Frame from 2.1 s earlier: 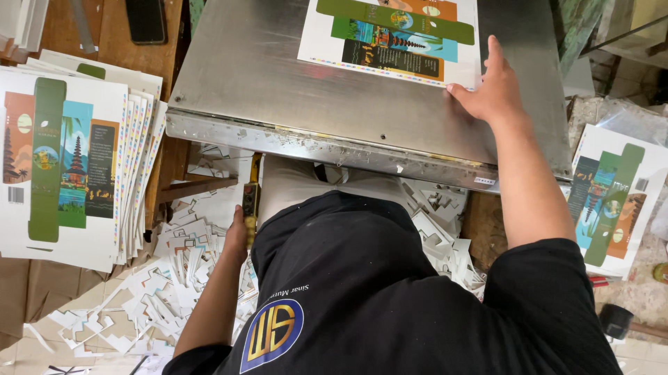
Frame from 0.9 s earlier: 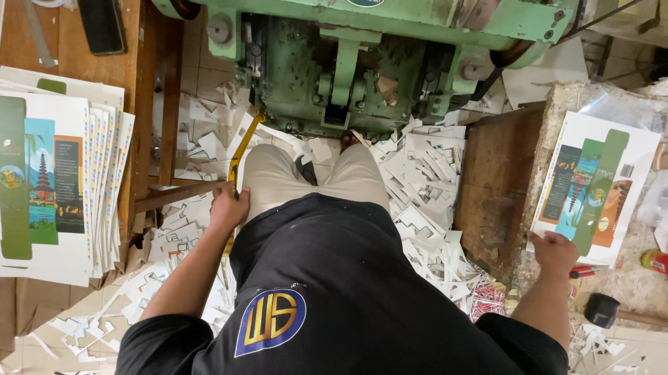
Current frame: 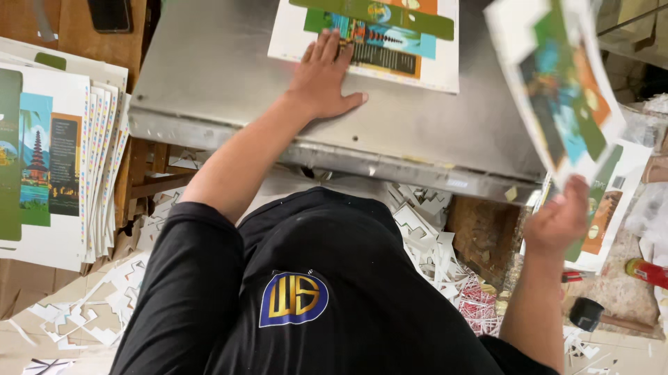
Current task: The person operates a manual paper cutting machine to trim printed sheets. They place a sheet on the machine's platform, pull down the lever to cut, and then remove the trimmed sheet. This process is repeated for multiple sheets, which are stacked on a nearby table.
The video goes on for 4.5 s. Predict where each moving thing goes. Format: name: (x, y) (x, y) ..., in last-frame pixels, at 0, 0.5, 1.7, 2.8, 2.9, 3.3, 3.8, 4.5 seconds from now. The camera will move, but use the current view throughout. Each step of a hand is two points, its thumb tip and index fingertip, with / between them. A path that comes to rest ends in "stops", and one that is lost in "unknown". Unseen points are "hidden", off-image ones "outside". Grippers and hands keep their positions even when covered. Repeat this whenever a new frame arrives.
printed packaging sheet: (365, 26) (263, 120) (99, 153) (99, 153) hidden hidden hidden hidden
printed packaging sheet: (556, 89) (375, 10) hidden (79, 76) (21, 107) (35, 159) stops
printed packaging sheet: (597, 208) (597, 208) (597, 197) hidden hidden hidden hidden (343, 142)
printed packaging sheet: hidden hidden hidden (603, 199) (603, 199) (588, 199) (590, 200) (385, 56)
left hand: (367, 101)/(352, 50) (211, 194)/(228, 161) (305, 110)/(297, 69) (85, 159)/(78, 139) (46, 194)/(36, 163) (136, 177)/(83, 168) (299, 125)/(283, 86) (331, 189)/(328, 141)
right hand: (566, 205)/(574, 185) (445, 76)/(455, 42) (552, 244)/(545, 252) (503, 61)/(526, 30) (527, 90)/(552, 69) (514, 232)/(534, 243) (551, 242)/(545, 242) (447, 129)/(450, 120)

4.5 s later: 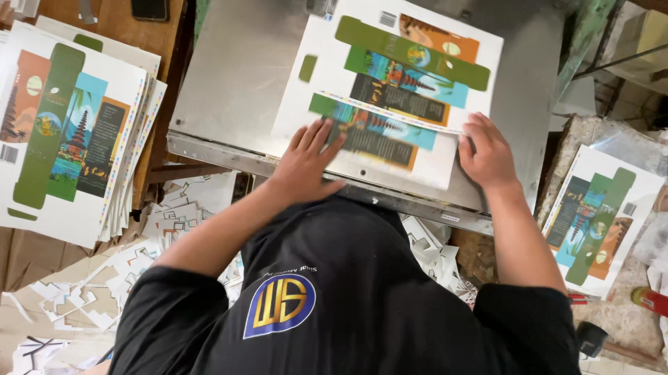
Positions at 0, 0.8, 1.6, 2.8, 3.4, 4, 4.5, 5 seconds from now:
printed packaging sheet: (365, 141) (59, 139) (72, 135) hidden hidden hidden hidden hidden
printed packaging sheet: (409, 65) hidden hidden (41, 132) (55, 134) stops
printed packaging sheet: (597, 221) (602, 223) (649, 206) hidden hidden (416, 39) stops
printed packaging sheet: hidden hidden (573, 218) (573, 218) (573, 218) (602, 213) (603, 212) (614, 202)
left hand: (344, 189)/(346, 142) (125, 185)/(89, 182) (365, 116)/(367, 77) (82, 179)/(69, 164) (248, 128)/(228, 94) (312, 123)/(301, 98) (283, 184)/(288, 170) (284, 185)/(288, 172)
right hand: (463, 141)/(466, 132) (549, 243)/(560, 274) (615, 271)/(596, 276) (551, 175)/(571, 174) (530, 258)/(534, 259) (532, 263)/(531, 263) (552, 246)/(578, 293) (531, 235)/(554, 259)

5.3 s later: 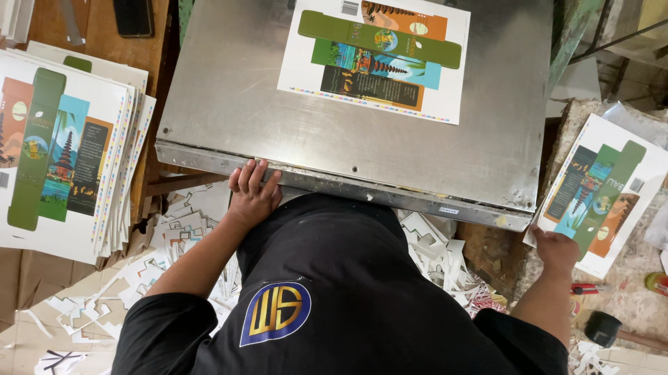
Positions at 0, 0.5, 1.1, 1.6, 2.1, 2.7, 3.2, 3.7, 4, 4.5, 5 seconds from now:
yellow machine lever: (230, 207) (230, 207) (230, 207) (230, 207) (230, 207) (234, 198) (233, 191) (228, 186) (233, 200) stops
printed packaging sheet: (376, 56) (376, 56) (326, 148) (48, 137) (50, 144) stops
printed packaging sheet: (602, 195) (629, 187) (394, 76) (371, 57) (366, 59) (370, 54) hidden hidden hidden (444, 8) (330, 140)
printed packaging sheet: hidden (587, 202) (587, 202) (587, 202) (587, 202) (587, 202) (587, 202) (600, 197) (599, 196) (662, 143) (374, 56)
left hand: (278, 191)/(279, 179) (352, 164)/(347, 129) (304, 190)/(314, 175) (90, 194)/(77, 161) (231, 229)/(229, 236) (232, 203)/(242, 217) (270, 193)/(261, 180) (274, 191)/(265, 181) (283, 186)/(278, 173) (373, 118)/(372, 84) (306, 197)/(312, 174)
right hand: (531, 227)/(542, 242) (595, 241)/(587, 246) (460, 138)/(464, 124) (441, 126)/(464, 95) (441, 125)/(464, 89) (440, 124)/(464, 86) (507, 84)/(553, 57) (518, 225)/(533, 242) (532, 234)/(535, 237) (634, 242)/(628, 239) (453, 119)/(449, 112)

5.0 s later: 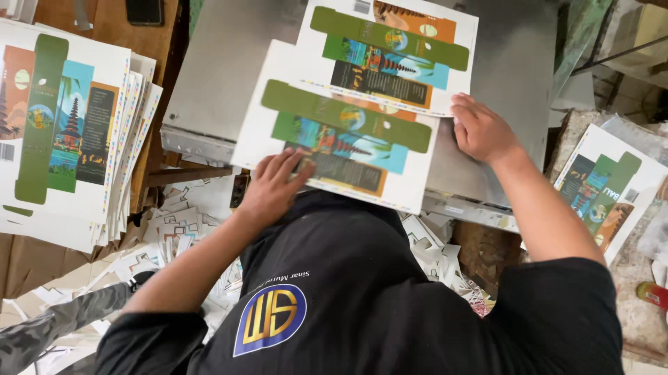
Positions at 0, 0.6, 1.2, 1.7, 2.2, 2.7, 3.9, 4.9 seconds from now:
printed packaging sheet: (339, 133) (35, 153) (35, 155) (35, 155) (35, 155) (35, 155) hidden hidden
printed packaging sheet: (386, 52) hidden hidden outside (338, 119) (33, 66) (27, 129) (27, 129)
printed packaging sheet: (605, 193) (605, 193) (606, 204) outside (397, 30) hidden (392, 12) (32, 98)
printed packaging sheet: hidden hidden hidden (634, 183) (634, 183) (634, 183) (584, 72) hidden
left hand: (311, 191)/(318, 168) (82, 184)/(84, 183) (285, 127)/(272, 94) (370, 109)/(371, 74) (291, 178)/(302, 163) (52, 153)/(59, 144) (375, 89)/(368, 52) (59, 171)/(47, 157)
right hand: (460, 119)/(456, 112) (555, 160)/(574, 159) (531, 231)/(540, 242) (612, 237)/(606, 238) (459, 107)/(458, 93) (542, 62)/(569, 32) (587, 198)/(598, 179) (550, 164)/(570, 166)

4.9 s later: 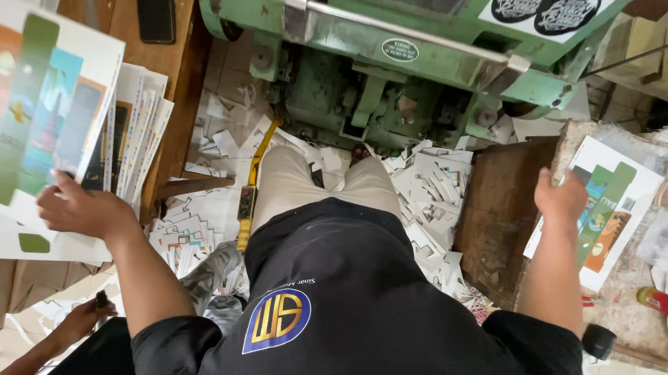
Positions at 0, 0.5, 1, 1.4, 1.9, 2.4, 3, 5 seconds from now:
printed packaging sheet: (42, 115) (60, 143) (60, 143) (60, 143) (60, 143) (60, 143) hidden hidden
printed packaging sheet: hidden hidden (402, 67) (402, 67) (402, 67) (381, 107) (57, 206) (70, 170)
printed packaging sheet: (600, 214) (594, 212) (590, 215) (594, 214) (602, 222) (592, 200) (537, 226) (537, 226)
left hand: (68, 186)/(57, 173) (204, 152)/(177, 130) (334, 109)/(334, 73) (298, 204)/(307, 191) (365, 127)/(363, 90) (324, 166)/(332, 141) (115, 202)/(88, 175) (270, 98)/(244, 82)
right hand: (546, 176)/(564, 178) (529, 239)/(534, 252) (528, 247)/(542, 252) (529, 245)/(540, 249) (534, 254)/(543, 258) (528, 242)/(540, 247) (593, 177)/(616, 172) (466, 137)/(475, 127)

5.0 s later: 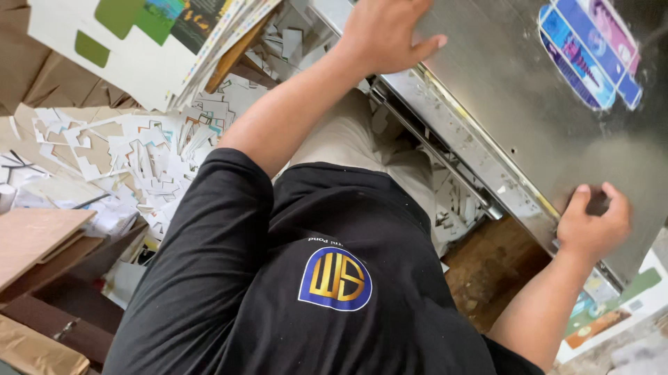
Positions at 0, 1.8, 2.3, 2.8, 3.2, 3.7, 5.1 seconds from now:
printed packaging sheet: (611, 307) (667, 343) (622, 320) outside outside (624, 56) (662, 78)
right hand: (588, 195)/(606, 190) (634, 320)/(632, 331) (551, 311)/(555, 314) outside (660, 248)/outside (610, 154)/(618, 133) (597, 148)/(631, 135)

